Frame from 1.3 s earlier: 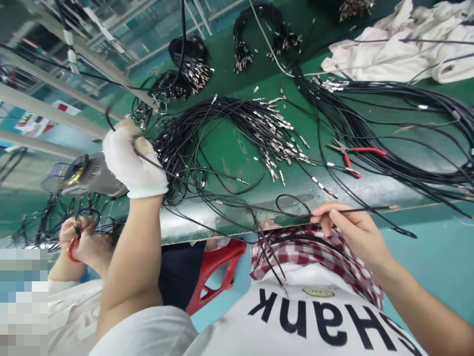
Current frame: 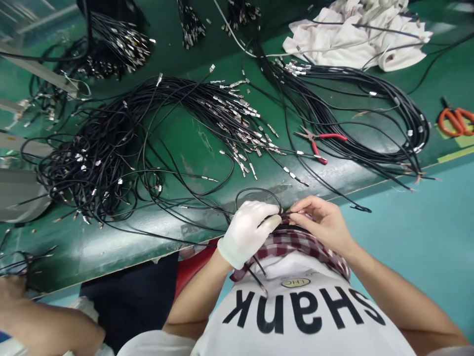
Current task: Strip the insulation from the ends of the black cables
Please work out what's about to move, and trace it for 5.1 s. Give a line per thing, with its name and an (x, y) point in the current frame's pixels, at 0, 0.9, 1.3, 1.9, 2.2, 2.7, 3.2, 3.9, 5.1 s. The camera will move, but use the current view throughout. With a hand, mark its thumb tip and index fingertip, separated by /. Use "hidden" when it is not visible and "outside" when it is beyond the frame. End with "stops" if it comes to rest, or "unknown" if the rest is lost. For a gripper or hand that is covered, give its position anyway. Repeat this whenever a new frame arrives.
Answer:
black cable: (274, 198) (264, 187) (251, 181) (268, 186) (274, 183) (280, 184) (253, 187) (283, 203) (234, 201)
left hand: (277, 217)/(280, 215) (261, 206)/(266, 200) (233, 193)/(230, 182) (269, 200)/(263, 180) (251, 190)/(258, 183) (209, 178)/(215, 173) (175, 171)/(179, 159) (275, 207)/(279, 204) (273, 197)/(279, 194)
right hand: (290, 218)/(291, 213) (278, 201)/(278, 202) (276, 186)/(273, 177) (276, 199)/(271, 195) (322, 173)/(319, 172) (372, 167)/(369, 164) (293, 206)/(287, 204) (296, 206)/(295, 202) (324, 142)/(327, 131)

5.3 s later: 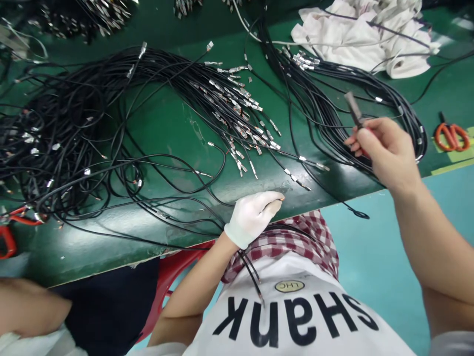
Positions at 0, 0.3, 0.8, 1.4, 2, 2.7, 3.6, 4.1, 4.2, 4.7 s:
red-handled pliers: (360, 125) (330, 207) (327, 236) (327, 238) (336, 271) (336, 286) (329, 273) (328, 272) (328, 273) (330, 282)
black cable: (231, 205) (271, 216) (290, 229) (292, 232) (292, 263) (285, 278) (287, 267) (285, 268) (285, 268) (282, 276)
left hand: (277, 202)/(282, 199) (281, 213)/(287, 213) (290, 229)/(291, 226) (293, 233)/(293, 230) (289, 263)/(285, 269) (284, 279)/(285, 292) (280, 266)/(276, 279) (283, 266)/(276, 279) (283, 266)/(275, 279) (281, 273)/(272, 287)
right hand: (361, 136)/(352, 127) (333, 224)/(321, 218) (325, 241)/(315, 228) (330, 243)/(321, 229) (335, 278)/(334, 283) (338, 295)/(347, 307) (331, 276)/(316, 263) (331, 277)/(315, 262) (331, 276)/(315, 262) (332, 283)/(324, 288)

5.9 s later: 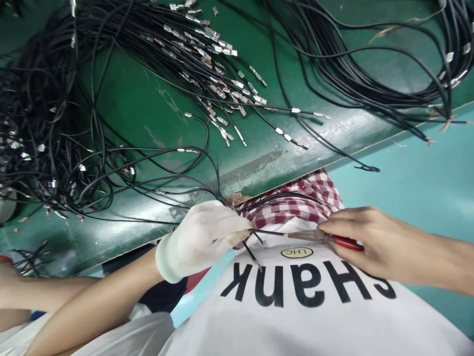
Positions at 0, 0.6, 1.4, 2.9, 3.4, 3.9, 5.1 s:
red-handled pliers: (332, 238) (331, 238) (342, 231) (328, 204) (329, 206) (332, 217) (328, 165)
black cable: (263, 231) (284, 233) (260, 209) (283, 200) (285, 201) (283, 214) (258, 187)
left hand: (245, 229)/(248, 239) (280, 231)/(272, 242) (211, 197)/(215, 195) (284, 201)/(281, 201) (284, 203)/(280, 203) (282, 213)/(280, 215) (247, 188)/(249, 188)
right hand: (332, 244)/(324, 246) (331, 239)/(318, 239) (341, 237)/(334, 236) (332, 212)/(318, 201) (332, 213)/(319, 204) (335, 222)/(321, 218) (326, 173)/(324, 158)

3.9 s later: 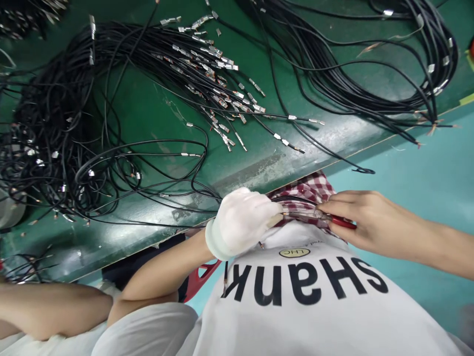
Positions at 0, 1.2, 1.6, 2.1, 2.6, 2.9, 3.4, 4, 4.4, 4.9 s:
red-handled pliers: (330, 218) (325, 167) (320, 91) (324, 95) stops
black cable: (281, 214) (258, 188) (266, 178) (272, 187) (252, 181) (254, 203) (275, 202) hidden hidden hidden
small bunch of black cables: hidden hidden hidden hidden hidden hidden hidden (251, 215) (254, 192) (242, 168)
left hand: (280, 211)/(279, 214) (247, 188)/(249, 189) (263, 181)/(267, 177) (262, 185)/(262, 184) (215, 180)/(215, 176) (198, 221)/(219, 210) (252, 211)/(267, 202) (244, 207)/(244, 209) (263, 185)/(265, 193) (257, 168)/(260, 182)
right hand: (331, 220)/(317, 217) (320, 174)/(319, 160) (314, 105)/(316, 83) (285, 186)/(287, 194) (301, 187)/(300, 196) (289, 205)/(287, 208) (285, 207)/(282, 211) (257, 210)/(251, 205) (284, 216)/(273, 209) (286, 180)/(282, 144)

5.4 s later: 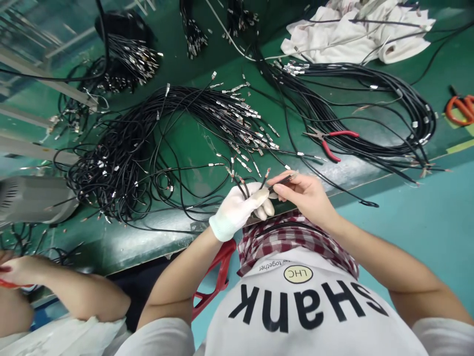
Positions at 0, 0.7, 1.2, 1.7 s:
left hand: (271, 191)/(270, 205) (276, 212)/(273, 211) (271, 197)/(274, 207) (271, 199)/(275, 209)
right hand: (275, 188)/(269, 185) (251, 199)/(242, 178) (246, 185)/(250, 184) (252, 190)/(260, 183)

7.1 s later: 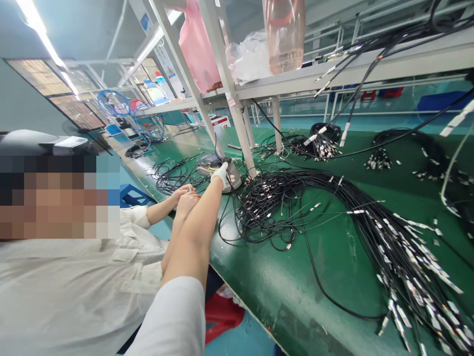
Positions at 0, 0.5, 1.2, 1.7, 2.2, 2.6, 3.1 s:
black cable: (326, 295) (324, 292) (332, 295) outside (384, 350) outside outside

